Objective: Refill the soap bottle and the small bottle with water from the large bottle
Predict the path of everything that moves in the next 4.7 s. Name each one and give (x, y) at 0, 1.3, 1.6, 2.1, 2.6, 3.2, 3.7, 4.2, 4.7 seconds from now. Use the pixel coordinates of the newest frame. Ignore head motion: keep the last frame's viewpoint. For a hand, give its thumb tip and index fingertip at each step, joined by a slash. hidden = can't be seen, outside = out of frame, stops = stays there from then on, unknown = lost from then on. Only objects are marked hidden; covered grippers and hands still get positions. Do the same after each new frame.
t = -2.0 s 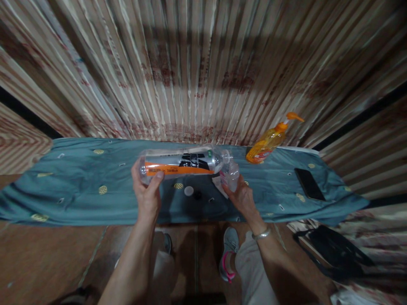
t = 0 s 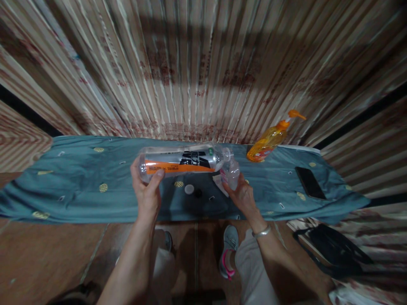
left hand: (162, 168)/(143, 156) (162, 168)/(143, 156) (161, 169)/(142, 156) (162, 168)/(143, 157) (161, 169)/(142, 156) (162, 168)/(144, 155) (162, 168)/(143, 156) (163, 168)/(146, 159) (168, 172)/(153, 157)

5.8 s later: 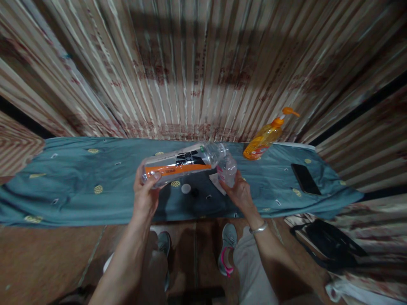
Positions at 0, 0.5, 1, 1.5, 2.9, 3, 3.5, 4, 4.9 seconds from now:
large clear bottle with orange and silver label: (180, 163) (178, 163) (174, 163) (172, 162) (168, 164) stops
left hand: (160, 172)/(150, 160) (159, 172)/(148, 160) (155, 171)/(145, 158) (153, 169)/(143, 157) (143, 174)/(129, 154) stops

